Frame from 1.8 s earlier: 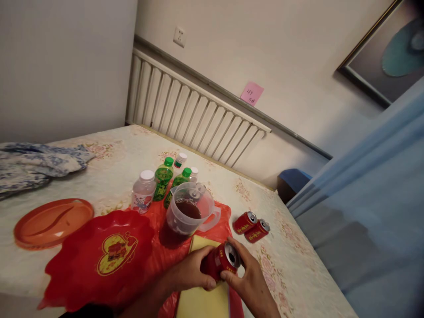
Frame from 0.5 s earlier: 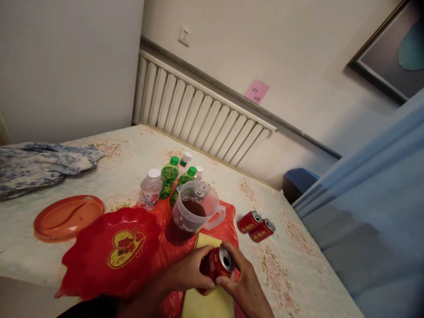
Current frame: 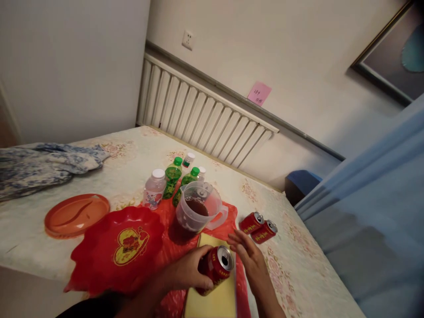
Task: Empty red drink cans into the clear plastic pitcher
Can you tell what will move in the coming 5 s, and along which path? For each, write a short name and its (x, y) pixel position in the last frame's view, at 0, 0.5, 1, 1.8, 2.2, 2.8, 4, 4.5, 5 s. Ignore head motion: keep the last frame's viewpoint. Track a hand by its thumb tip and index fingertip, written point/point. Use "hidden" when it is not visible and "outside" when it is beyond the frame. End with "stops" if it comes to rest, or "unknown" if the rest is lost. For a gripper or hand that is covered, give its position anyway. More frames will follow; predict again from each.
red drink can: (217, 264) (213, 267) (213, 270) (211, 255) (204, 239) stops
clear plastic pitcher: (196, 211) (195, 211) (191, 212) (248, 212) (262, 249) (252, 258) (246, 258) stops
left hand: (209, 291)/(220, 257) (206, 294)/(217, 259) (206, 299)/(217, 264) (203, 279)/(215, 246) (198, 260)/(207, 230) stops
right hand: (238, 242)/(234, 230) (230, 206)/(218, 219) (215, 207)/(220, 221) (282, 195)/(293, 215) (297, 225)/(311, 251) (279, 233)/(292, 255) (266, 231)/(283, 251) (263, 235)/(281, 252) (263, 234)/(281, 250)

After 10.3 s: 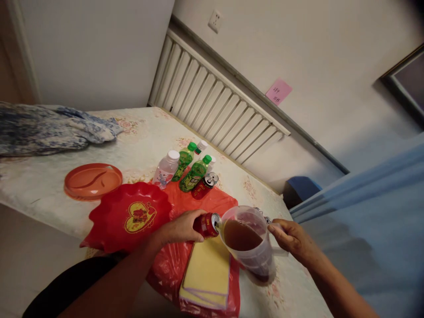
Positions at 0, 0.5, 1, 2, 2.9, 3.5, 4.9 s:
red drink can: (207, 225) (208, 225) (211, 243) (217, 250) (260, 276) (278, 257) (272, 237)
clear plastic pitcher: (247, 242) (250, 238) (232, 222) (206, 197) stops
left hand: (202, 240)/(211, 217) (202, 241)/(211, 217) (201, 265)/(215, 234) (215, 274)/(220, 239) (257, 290)/(253, 259) (218, 245)/(216, 242) (218, 245)/(217, 243)
right hand: (266, 224)/(280, 239) (276, 219)/(284, 239) unknown

